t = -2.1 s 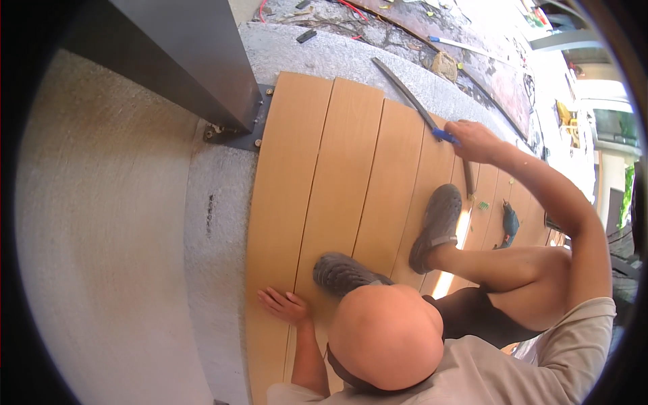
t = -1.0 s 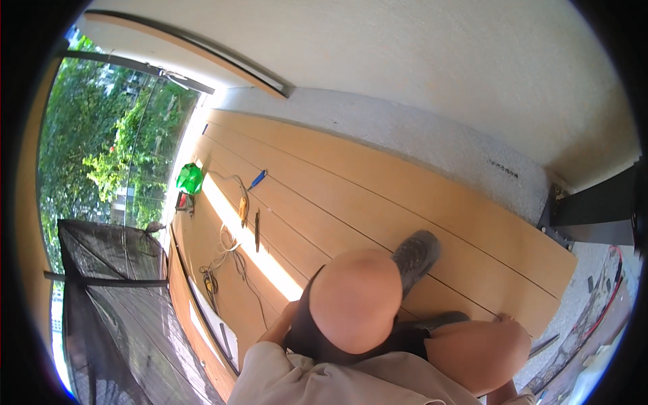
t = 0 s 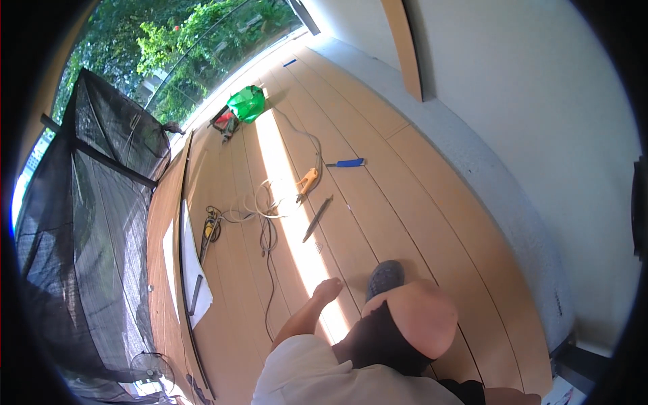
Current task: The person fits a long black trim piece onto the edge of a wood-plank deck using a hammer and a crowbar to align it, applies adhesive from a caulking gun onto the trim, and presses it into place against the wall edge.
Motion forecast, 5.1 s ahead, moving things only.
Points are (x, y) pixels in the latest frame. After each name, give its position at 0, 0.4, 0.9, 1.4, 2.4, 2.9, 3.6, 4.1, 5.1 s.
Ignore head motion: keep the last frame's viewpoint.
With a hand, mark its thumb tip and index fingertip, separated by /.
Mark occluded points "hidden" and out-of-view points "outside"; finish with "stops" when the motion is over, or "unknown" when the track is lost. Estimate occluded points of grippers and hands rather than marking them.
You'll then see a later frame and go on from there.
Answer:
left hand: (340, 286)/(338, 283) (340, 222)/(339, 221) (321, 179)/(317, 176) (321, 185)/(317, 183) (320, 182)/(312, 179) (318, 179)/(311, 174) (316, 175)/(308, 174) (313, 185)/(303, 187) (317, 192)/(305, 187)
right hand: (490, 342)/(493, 339) (480, 315)/(482, 317) (471, 275)/(470, 285) (421, 174)/(424, 173) (368, 141)/(367, 131) (367, 140)/(366, 131) (377, 137)/(377, 129) (376, 145)/(374, 137) (369, 143)/(369, 133)

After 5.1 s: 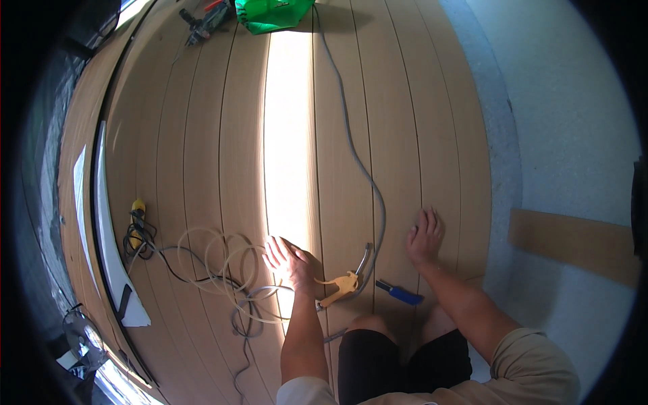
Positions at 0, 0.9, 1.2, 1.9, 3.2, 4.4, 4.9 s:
green tote bag: (273, 13) (273, 13) (273, 13) (262, 4) (280, 162) stops
left hand: (294, 250)/(275, 236) (301, 251)/(281, 238) (300, 256)/(278, 244) (305, 259)/(287, 247) (298, 252)/(278, 238) (302, 246)/(282, 232) (299, 237)/(283, 225)
right hand: (416, 228)/(424, 211) (392, 164)/(401, 149) (312, 54)/(309, 40) (288, 49)/(288, 44) (422, 225)/(425, 211) (429, 219)/(437, 202) (426, 220)/(436, 202)

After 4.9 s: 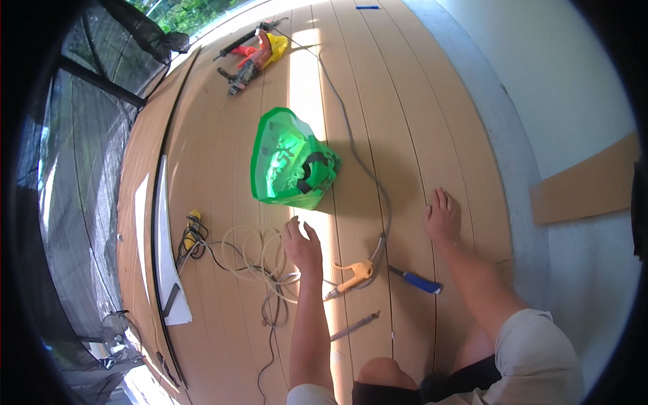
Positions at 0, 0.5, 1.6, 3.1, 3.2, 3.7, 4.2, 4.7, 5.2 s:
red and black hammer drill: (249, 67) (249, 67) (249, 67) (249, 67) (249, 67) (243, 74) (249, 82) stops
yellow plastic bag: (275, 47) (275, 47) (275, 47) (275, 47) (275, 47) (275, 47) (275, 47) (275, 66) (285, 58)
left hand: (309, 226)/(295, 217) (332, 261)/(315, 253) unknown
right hand: (431, 211)/(437, 192) (421, 216)/(427, 197) (578, 378)/(574, 389) outside (275, 7)/(281, 10) (268, 53)/(277, 52) (278, 70)/(295, 68) (288, 56)/(287, 59) (287, 58)/(290, 58)

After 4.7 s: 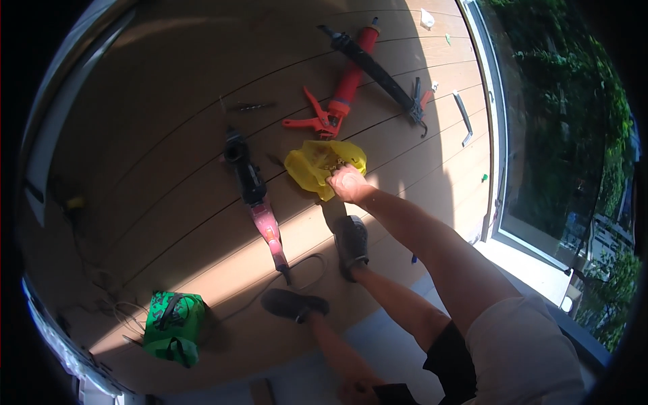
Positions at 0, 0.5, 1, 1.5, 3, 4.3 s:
yellow plastic bag: (323, 166) (339, 176) (348, 178) (342, 190) stops
left hand: (364, 383)/(359, 380) (366, 382)/(360, 378) (364, 376)/(358, 376) (361, 365)/(353, 364) outside outside
right hand: (339, 189)/(336, 183) (340, 178)/(343, 178) (351, 191)/(354, 188) (408, 187)/(402, 185) outside outside

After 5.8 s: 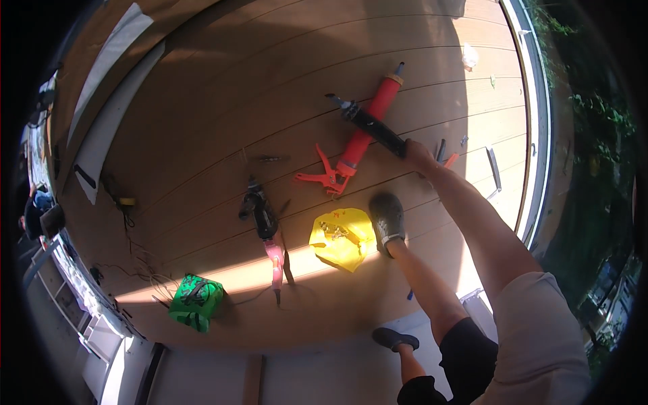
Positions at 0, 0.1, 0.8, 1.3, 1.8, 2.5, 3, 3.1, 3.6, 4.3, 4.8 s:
black caulking gun: (380, 132) (387, 152) (464, 351) outside (211, 404) (154, 396) (120, 362) (115, 357) (111, 351) (123, 311) (127, 305)
left hand: (347, 373)/(349, 369) (354, 384)/(355, 380) (394, 404)/(395, 401) (354, 400)/(353, 398) outside outside (209, 397)/(207, 396) (201, 396)/(199, 395) (194, 396)/(194, 394) (188, 357)/(189, 356) (188, 332)/(194, 336)
right hand: (403, 157)/(408, 145) (410, 180)/(415, 166) (488, 336)/(489, 324) outside outside/(245, 401) outside/(166, 398) (129, 368)/(123, 357) (122, 362)/(117, 351) (112, 351)/(109, 344) (123, 309)/(119, 304) (128, 302)/(124, 298)

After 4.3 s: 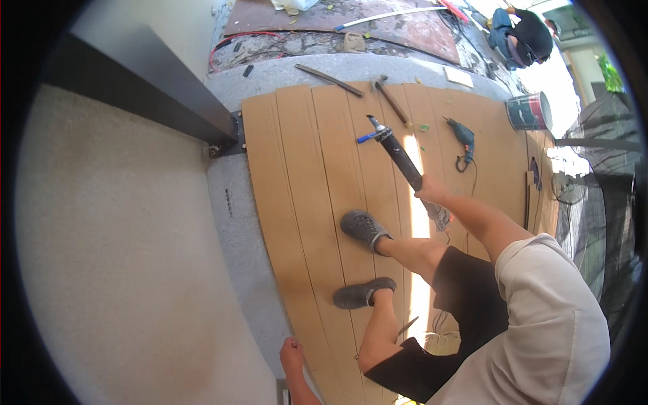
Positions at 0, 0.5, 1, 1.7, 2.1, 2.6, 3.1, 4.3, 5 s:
black caulking gun: (402, 162) (377, 144) (369, 149) (369, 149) (369, 149) (369, 149) (369, 149) (375, 158) (315, 258)
tan deck plank with black ribbed underside: (278, 238) (278, 238) (274, 243) (287, 253) (301, 266) (324, 269) (328, 235) (339, 257) (339, 257)
left hand: (298, 344)/(294, 340) (294, 290)/(277, 291) (296, 293)/(280, 297) (314, 313)/(306, 318) (332, 319)/(326, 322) (348, 321)/(342, 322) (357, 316)/(345, 320) (302, 298)/(304, 297) (303, 257)/(313, 251)
right hand: (417, 195)/(424, 184) (392, 170)/(400, 163) (331, 190)/(319, 181) (288, 217)/(287, 215) (309, 216)/(305, 216) (326, 213)/(320, 215) (338, 214)/(332, 216) (394, 176)/(399, 163) (356, 231)/(333, 219)

